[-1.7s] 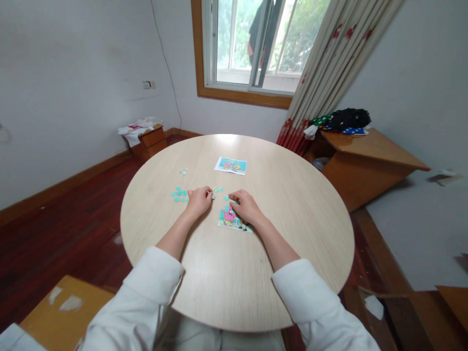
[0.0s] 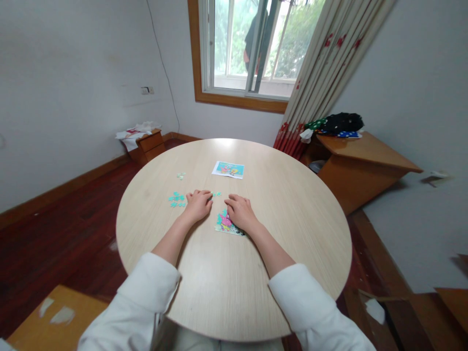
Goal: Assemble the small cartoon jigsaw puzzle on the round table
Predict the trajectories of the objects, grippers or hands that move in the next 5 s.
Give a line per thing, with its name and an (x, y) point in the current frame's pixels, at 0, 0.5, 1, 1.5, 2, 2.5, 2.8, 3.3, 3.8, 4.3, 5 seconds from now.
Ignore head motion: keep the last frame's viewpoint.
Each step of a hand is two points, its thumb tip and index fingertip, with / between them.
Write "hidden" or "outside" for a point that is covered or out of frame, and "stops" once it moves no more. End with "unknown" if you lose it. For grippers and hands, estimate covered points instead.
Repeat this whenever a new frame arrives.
turquoise jigsaw piece: (213, 195) (213, 195) (211, 195) (214, 195) (227, 204) stops
left hand: (211, 201)/(215, 200) (203, 196)/(204, 196) (212, 196)/(211, 195) (214, 195)/(214, 194) (226, 203)/(227, 204) (226, 205)/(227, 205) (226, 205)/(228, 206) (227, 205)/(228, 207) (223, 201)/(224, 204) (201, 189)/(201, 196) (199, 200)/(197, 201)
right hand: (229, 206)/(223, 203) (228, 206)/(223, 203) (234, 202)/(228, 198) (235, 201)/(230, 200) (236, 202)/(233, 204) stops

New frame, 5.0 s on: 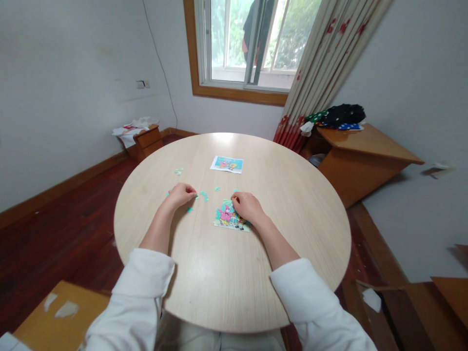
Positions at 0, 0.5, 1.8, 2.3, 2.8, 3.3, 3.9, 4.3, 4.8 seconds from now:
turquoise and white jigsaw piece: (196, 196) (197, 197) (210, 192) (215, 196) stops
left hand: (197, 196)/(195, 197) (199, 201)/(196, 196) (211, 195)/(214, 191) (214, 199)/(217, 192) (214, 200)/(217, 193) (216, 199)/(217, 197) stops

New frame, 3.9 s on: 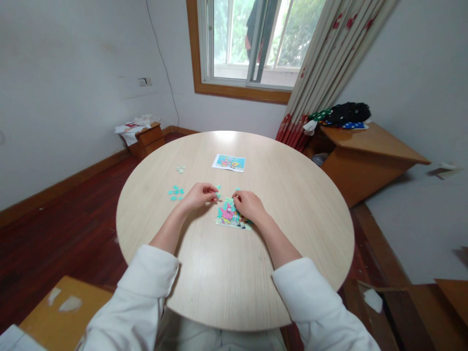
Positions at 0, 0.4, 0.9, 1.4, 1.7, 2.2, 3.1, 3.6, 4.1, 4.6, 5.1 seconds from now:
turquoise and white jigsaw piece: (219, 195) (219, 195) (220, 194) (220, 195) (222, 197) (222, 197) (222, 196) (223, 194) (234, 194) (243, 200) (240, 200)
left hand: (218, 196)/(217, 194) (219, 196)/(217, 195) (218, 195)/(216, 196) (220, 197)/(222, 194) (223, 198)/(222, 197) (222, 198)/(220, 198) (224, 198)/(225, 195) (222, 200)/(223, 193) (227, 196)/(223, 193) (231, 212)/(234, 209) (230, 212)/(233, 207)
right hand: (237, 198)/(232, 199) (237, 198)/(232, 199) (237, 198)/(232, 199) (237, 198)/(232, 200) (236, 195)/(233, 196) (238, 194)/(235, 195) (237, 195)/(233, 196) (238, 192)/(233, 190) (236, 194)/(229, 190) (244, 199)/(241, 199) (242, 200)/(241, 202)

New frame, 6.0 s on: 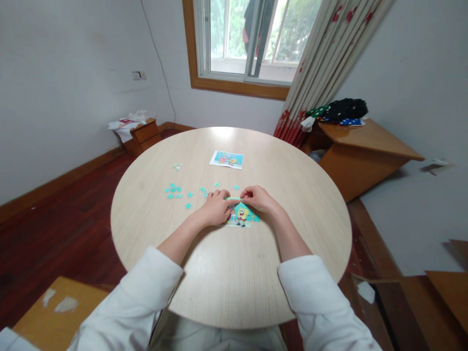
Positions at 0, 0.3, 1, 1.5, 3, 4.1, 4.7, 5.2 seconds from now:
left hand: (230, 209)/(239, 202) (228, 203)/(236, 197) (198, 182)/(195, 185) (206, 196)/(207, 193) (198, 176)/(195, 175) (219, 187)/(217, 185) (216, 180)/(216, 180) (216, 179)/(213, 178)

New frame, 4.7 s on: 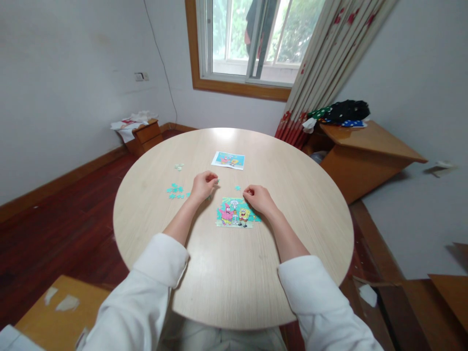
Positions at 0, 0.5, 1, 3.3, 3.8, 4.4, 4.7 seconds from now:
turquoise jigsaw piece: (217, 181) (215, 181) (220, 196) (209, 195) (208, 187) (202, 178) (202, 178)
left hand: (217, 180)/(218, 180) (218, 179)/(215, 178) (221, 198)/(220, 197) (210, 199)/(210, 195) (212, 183)/(209, 183) (206, 180)/(203, 177) (208, 181)/(203, 177)

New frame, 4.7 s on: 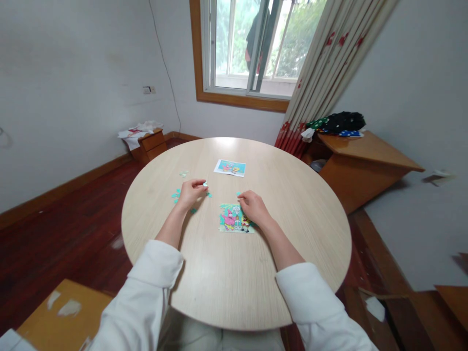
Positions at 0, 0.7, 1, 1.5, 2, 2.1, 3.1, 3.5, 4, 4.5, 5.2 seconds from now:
turquoise jigsaw piece: (205, 184) (206, 185) (206, 188) (204, 193) (200, 202) (199, 203) (162, 192) (159, 192) (155, 192) (156, 190) (183, 206)
left hand: (210, 187)/(206, 183) (211, 189)/(207, 184) (211, 192)/(207, 187) (208, 196)/(205, 191) (204, 205)/(203, 199) (203, 207)/(202, 201) (163, 191)/(165, 189) (158, 191)/(158, 189) (155, 190)/(156, 189) (155, 189)/(156, 187) (182, 205)/(183, 204)
right hand: (242, 200)/(237, 199) (236, 202)/(233, 198) (237, 203)/(235, 199) (243, 202)/(241, 196) (247, 209)/(245, 202) (248, 212)/(245, 204) (204, 195)/(218, 186) (175, 191)/(192, 180) (171, 179)/(181, 171) (164, 186)/(171, 177) (172, 231)/(174, 214)

